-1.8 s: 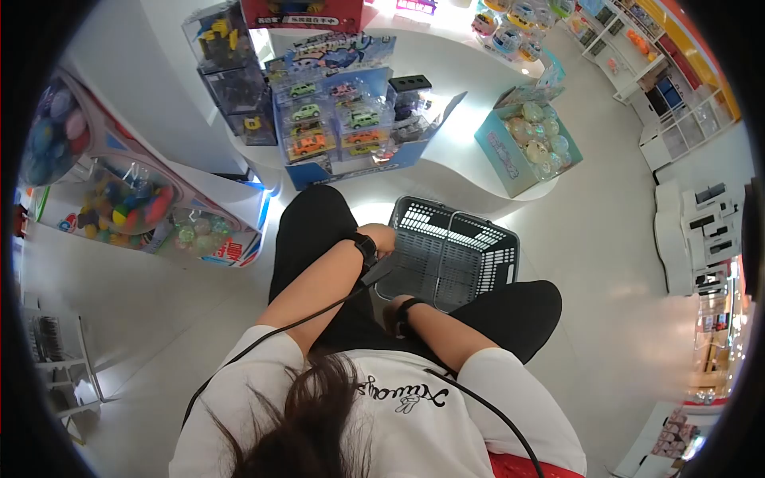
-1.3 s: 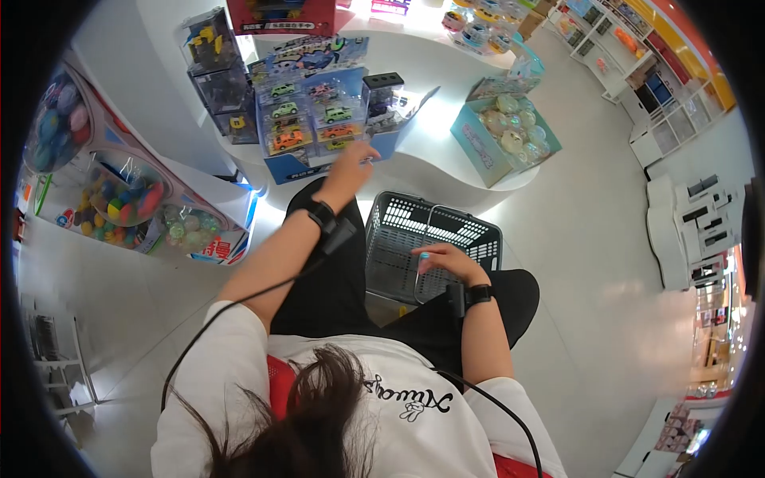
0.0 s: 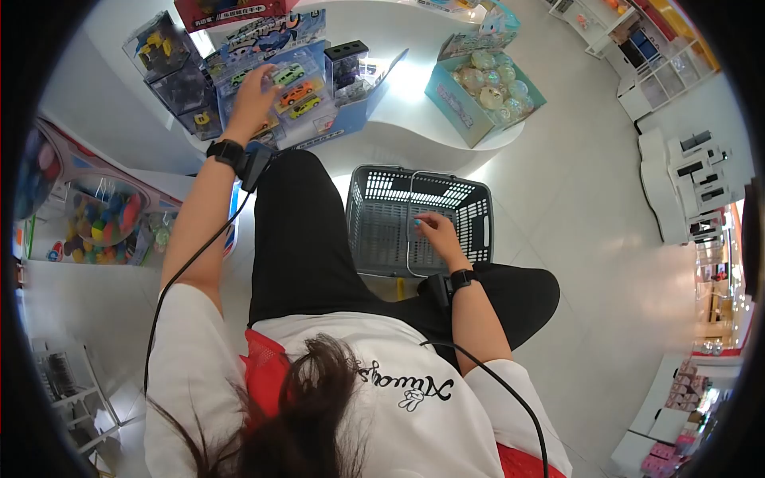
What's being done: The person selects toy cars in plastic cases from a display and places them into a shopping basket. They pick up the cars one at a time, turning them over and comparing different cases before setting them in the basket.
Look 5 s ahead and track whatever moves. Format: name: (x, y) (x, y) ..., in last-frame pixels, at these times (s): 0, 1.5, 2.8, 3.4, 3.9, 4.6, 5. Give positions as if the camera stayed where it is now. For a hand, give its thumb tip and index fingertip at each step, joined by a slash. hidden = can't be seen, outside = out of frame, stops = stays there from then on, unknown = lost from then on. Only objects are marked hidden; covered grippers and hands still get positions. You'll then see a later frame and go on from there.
green toy car in clear case: (288, 75) (374, 235) (385, 231) stops
orange sports car in clear case: (296, 94) (435, 186) (379, 228) (373, 237) (375, 227) stops
yellow toy car in clear case: (305, 108) (451, 201) (435, 224) (432, 236) (430, 246) stops
left hand: (279, 87)/(273, 67) (377, 233)/(373, 223) (387, 220)/(373, 215) (372, 250)/(372, 249) (370, 223)/(368, 226) (378, 212)/(382, 211) (332, 129)/(341, 119)
right hand: (419, 223)/(416, 218) (456, 188)/(455, 184) (434, 228)/(443, 226) (422, 247)/(424, 245) (290, 319)/(274, 316) (373, 286)/(370, 282) (414, 264)/(400, 251)

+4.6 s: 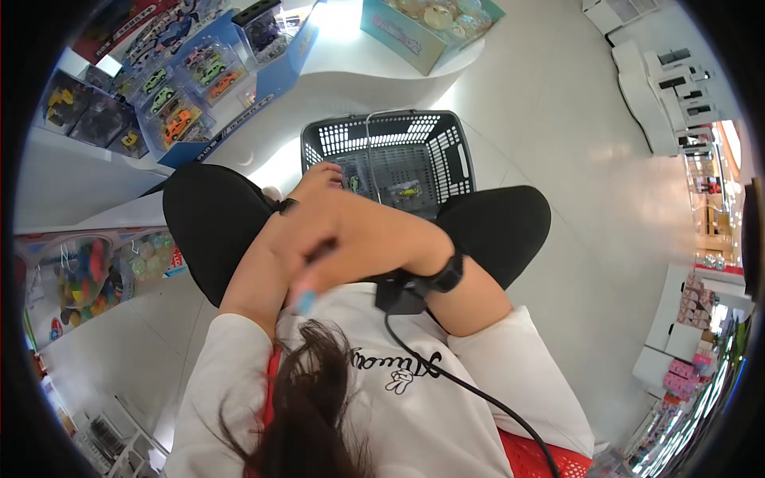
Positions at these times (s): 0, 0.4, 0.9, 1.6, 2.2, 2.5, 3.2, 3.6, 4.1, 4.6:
pale green toy car in clear case: (161, 99) (161, 99) (159, 101) (348, 154) (397, 202) (397, 199) (364, 203) stops
orange toy jeep in clear case: (178, 123) (178, 123) (178, 123) (178, 123) (182, 116) (185, 120) (158, 122) (306, 171) (326, 163) (283, 179)
light green toy car in clear case: hidden hidden hidden hidden hidden hidden (189, 118) (341, 169) (356, 159) (424, 126)
left hand: (334, 170)/(340, 167) (244, 101)/(252, 86) (149, 118)/(143, 91) (284, 161)/(262, 117) (184, 124)/(168, 95) (180, 131)/(166, 102) (164, 126)/(145, 100) (314, 167)/(311, 157) (337, 154)/(342, 157) (290, 167)/(290, 172)
right hand: (298, 309)/(299, 297) (372, 235)/(352, 223) (379, 134)/(370, 130) (363, 153)/(368, 141) (405, 198)/(407, 193) (396, 186)/(398, 180) (329, 159)/(331, 120) (338, 163)/(351, 131) (354, 150)/(356, 131) (423, 119)/(447, 110)

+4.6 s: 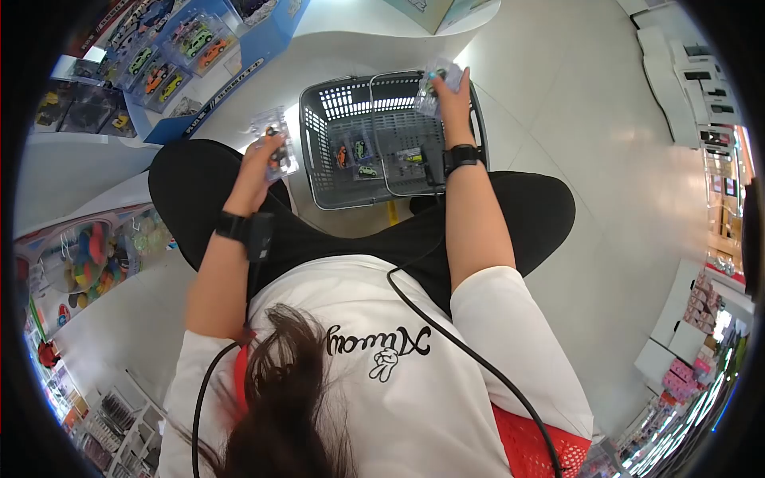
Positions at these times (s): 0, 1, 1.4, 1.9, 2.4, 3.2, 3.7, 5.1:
dark gray shopping basket: (392, 140) (392, 140) (392, 140) (378, 134) (364, 145) (315, 162) (298, 165) (283, 165)
orange toy jeep in clear case: (275, 148) (351, 167) (321, 183) (277, 208) stops
light green toy car in clear case: (436, 88) (379, 163) (390, 166) hidden hidden hidden hidden hidden
red toy car in clear case: (236, 60) (236, 60) (236, 60) (236, 60) (236, 60) (236, 60) (236, 60) (223, 72)
left hand: (280, 136)/(281, 141) (355, 172)/(336, 146) (361, 155)/(351, 136) (306, 140)/(290, 121) (286, 133)/(268, 111) (132, 57)/(139, 34) (94, 103)/(99, 86) (176, 113)/(177, 113)
right hand: (435, 80)/(462, 72) (387, 169)/(387, 150) (383, 144)/(385, 141) (450, 109)/(452, 112) (446, 151)/(468, 132) (399, 149)/(410, 134) (363, 139)/(387, 125) (237, 66)/(225, 62)

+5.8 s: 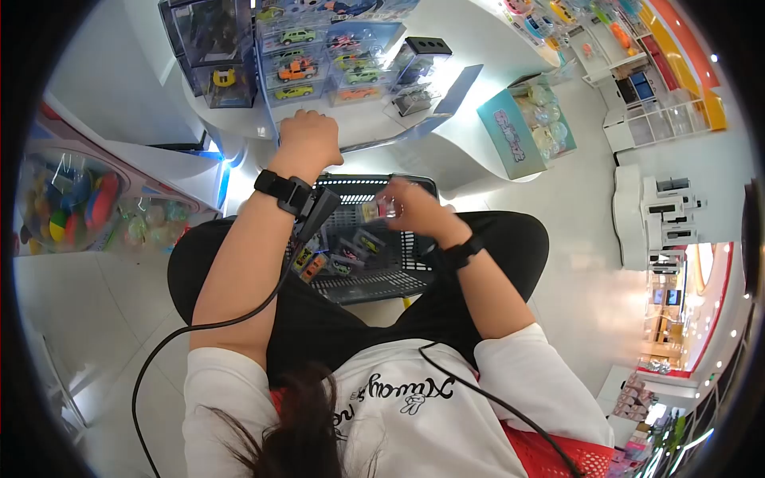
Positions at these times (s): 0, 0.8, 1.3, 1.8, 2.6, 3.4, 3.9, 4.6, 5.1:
red toy car in clear case: (380, 209) hidden hidden hidden (389, 255) stops
gray toy car in clear case: hidden (401, 100) (378, 210) (376, 259) hidden hidden hidden hidden hidden
green toy SUV in clear case: (298, 37) (298, 37) (298, 37) (298, 37) (299, 47) (322, 9) (401, 101) (385, 204) (336, 236)
green toy jeep in clear case: hidden hidden hidden hidden hidden (343, 35) (444, 123) (466, 180) (422, 223)
red-orange toy car in clear case: (296, 71) (296, 71) (296, 71) (296, 71) hidden (335, 55) (456, 140) (486, 183) (426, 222)
left hand: (339, 160)/(320, 142) (391, 130)/(396, 125) (378, 185)/(375, 157) (385, 130)/(392, 113) (293, 54)/(297, 27) (327, 11)/outside (434, 101)/(403, 84) (403, 210)/(387, 181) (338, 237)/(324, 226)
right hand: (389, 220)/(380, 205) (381, 213)/(373, 203) (375, 219)/(375, 209) (378, 260)/(375, 252) (421, 155)/(412, 138) (426, 137)/(420, 111) (469, 131)/(446, 119) (483, 182)/(482, 167) (433, 230)/(437, 215)

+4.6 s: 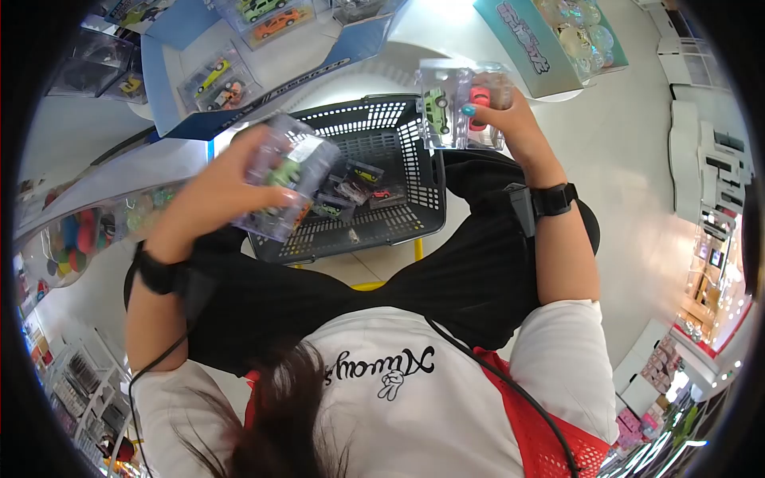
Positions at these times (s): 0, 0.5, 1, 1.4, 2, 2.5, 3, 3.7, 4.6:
green toy SUV in clear case: (285, 176) (325, 178) (330, 167) (334, 157) stops
green toy jeep in clear case: (440, 108) (393, 169) (377, 167) (294, 181) hidden hidden hidden hidden hidden
red-orange toy car in clear case: (483, 108) (411, 161) (410, 162) (434, 135) (383, 169) (315, 192) (321, 188) stops
yellow sports car in clear case: (213, 75) (213, 75) (213, 75) (213, 75) (213, 75) (213, 75) (220, 69) (231, 60) (292, 143)
orange and white toy car in clear case: (228, 94) (228, 94) (228, 94) (228, 94) (228, 94) (228, 94) (228, 94) (235, 85) (245, 181)
left hand: (289, 190)/(284, 142) (325, 180)/(310, 169) (357, 142)/(359, 134) (294, 167)/(281, 164) (352, 152)/(353, 141) (308, 185)/(297, 181) (248, 101)/(239, 80) (227, 98)/(232, 37) (201, 167)/(250, 139)
right hand: (466, 109)/(468, 85) (406, 178)/(418, 154) (398, 161)/(401, 153) (430, 123)/(424, 122) (389, 184)/(394, 144) (391, 181)/(395, 125) (375, 141)/(371, 106) (302, 133)/(294, 96) (299, 151)/(283, 158)

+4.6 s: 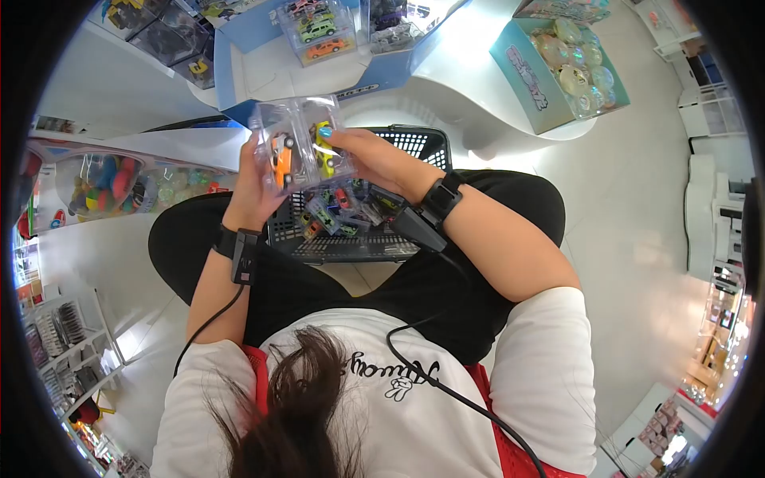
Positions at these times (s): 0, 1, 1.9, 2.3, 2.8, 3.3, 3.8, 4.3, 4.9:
yellow sports car in clear case: (323, 143) (394, 201) hidden hidden hidden hidden hidden hidden hidden
orange and white toy car in clear case: (281, 155) (352, 207) (361, 216) (366, 220) stops
mint green toy car in clear case: (318, 31) (318, 31) (319, 26) (325, 41) (276, 41) (304, 170) (328, 193) (339, 204) (356, 193)
orange toy coupe in clear case: (327, 49) (327, 49) (327, 49) (326, 47) (324, 44) (353, 174) (410, 202) stops
left hand: (251, 135)/(292, 128) (345, 211)/(340, 199) (305, 33)/outside (316, 60)/(315, 21) (291, 56)/(283, 50) (296, 185)/(306, 181) (324, 204)/(316, 198) (336, 216)/(327, 207) (346, 114)/(362, 100)
right hand: (327, 138)/(314, 146) (401, 209)/(408, 207) (365, 214)/(348, 188) (381, 188)/(379, 161) (360, 126)/(358, 104) (359, 174)/(355, 168) (411, 215)/(419, 204) (398, 225)/(406, 221) (392, 134)/(380, 97)

